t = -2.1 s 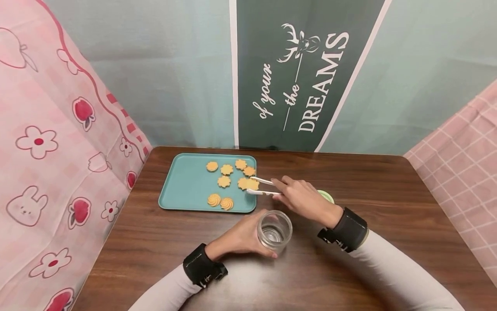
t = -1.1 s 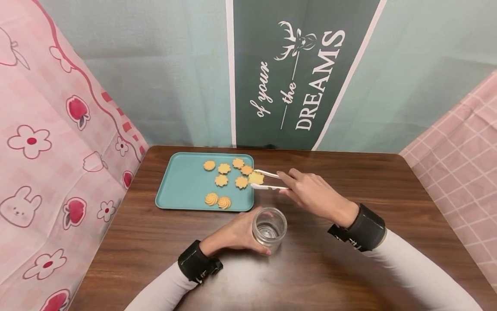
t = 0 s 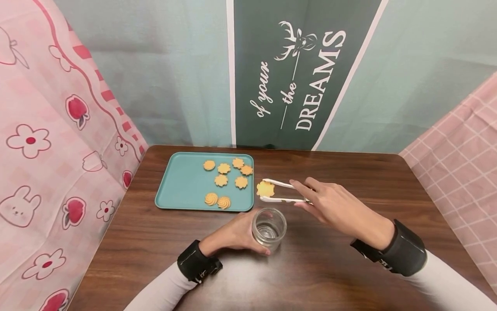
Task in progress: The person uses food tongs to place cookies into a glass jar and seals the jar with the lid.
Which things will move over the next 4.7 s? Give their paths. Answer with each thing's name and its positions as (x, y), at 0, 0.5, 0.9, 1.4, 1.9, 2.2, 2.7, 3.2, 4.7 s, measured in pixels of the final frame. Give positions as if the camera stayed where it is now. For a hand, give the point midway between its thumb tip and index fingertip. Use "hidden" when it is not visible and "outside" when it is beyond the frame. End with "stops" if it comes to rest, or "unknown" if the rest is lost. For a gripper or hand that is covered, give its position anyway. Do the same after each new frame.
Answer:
white food tongs: (283, 193) (291, 204) (295, 216) (296, 221) (296, 222) (296, 217) (295, 202) (288, 193) (274, 186)
flower-shaped cookie: (266, 188) (270, 199) (274, 214) (274, 218) (271, 227) (268, 235) stops
right hand: (299, 195) (306, 206) (310, 218) (310, 222) (309, 222) (310, 218) (308, 203) (301, 195) (285, 187)

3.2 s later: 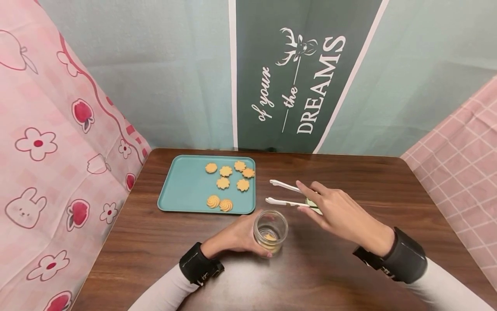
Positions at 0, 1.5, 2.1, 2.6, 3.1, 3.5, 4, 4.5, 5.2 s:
white food tongs: (290, 195) (276, 188) (271, 187) (264, 188) (261, 185) (258, 186) (256, 187) stops
right hand: (302, 197) (287, 189) (282, 189) (273, 189) (270, 187) (267, 188) (265, 188) stops

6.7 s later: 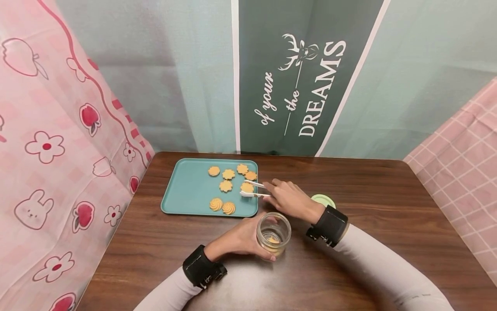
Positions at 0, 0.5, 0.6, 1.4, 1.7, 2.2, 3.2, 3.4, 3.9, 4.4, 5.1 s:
white food tongs: (259, 190) (260, 190) (261, 190) (268, 188) (270, 189) (276, 190) (285, 199) (287, 202) (291, 207) (294, 215) (297, 222)
flower-shaped cookie: (247, 187) (248, 188) (249, 187) (255, 185) (258, 186) (262, 187) (270, 196) (271, 198) (274, 204) (277, 212) (278, 219)
right hand: (268, 193) (270, 193) (270, 193) (278, 192) (282, 192) (288, 194) (299, 203) (301, 206) (304, 210) (308, 218) (310, 226)

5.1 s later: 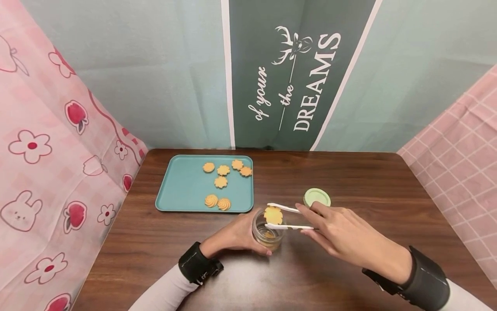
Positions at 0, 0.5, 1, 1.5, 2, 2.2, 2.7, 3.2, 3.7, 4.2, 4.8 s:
white food tongs: (291, 219) (291, 220) (291, 223) (291, 222) (292, 213) (290, 208) (279, 197) (267, 189) (258, 189) (253, 192) (245, 197)
flower-shaped cookie: (273, 215) (274, 217) (274, 220) (268, 231) stops
right hand: (305, 222) (305, 224) (305, 226) (305, 224) (306, 214) (304, 209) (291, 197) (278, 190) (267, 190) (261, 193) (253, 199)

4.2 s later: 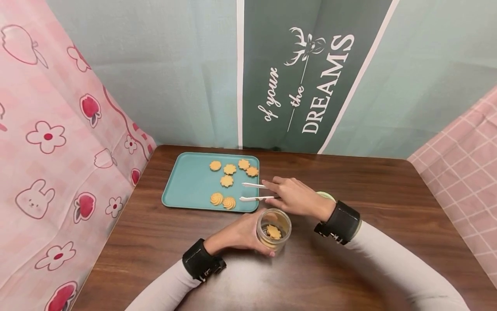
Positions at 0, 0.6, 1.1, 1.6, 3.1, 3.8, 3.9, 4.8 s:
white food tongs: (259, 192) (251, 197) (247, 198) (244, 198) (244, 197) (250, 192) (250, 191) (263, 186)
round swirl cookie: (229, 203) (229, 203) (229, 203) (229, 203) (230, 199) (236, 194) (238, 193) (249, 186)
right hand: (268, 193) (259, 198) (254, 199) (251, 199) (252, 200) (260, 195) (262, 194) (275, 190)

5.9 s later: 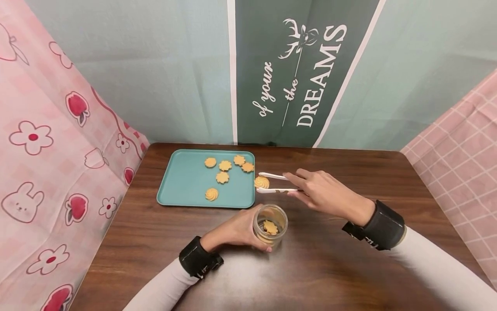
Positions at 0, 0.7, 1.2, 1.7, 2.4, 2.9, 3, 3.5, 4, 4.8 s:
white food tongs: (279, 184) (287, 194) (291, 201) (294, 213) (295, 222) (295, 224) (295, 224) (296, 222) (294, 207) (270, 178)
round swirl cookie: (262, 183) (268, 192) (270, 201) (272, 213) (273, 222) (273, 223) (273, 223) (269, 229) hidden hidden
right hand: (293, 186) (301, 195) (305, 203) (308, 215) (309, 224) (309, 227) (309, 227) (308, 224) (305, 208) (280, 180)

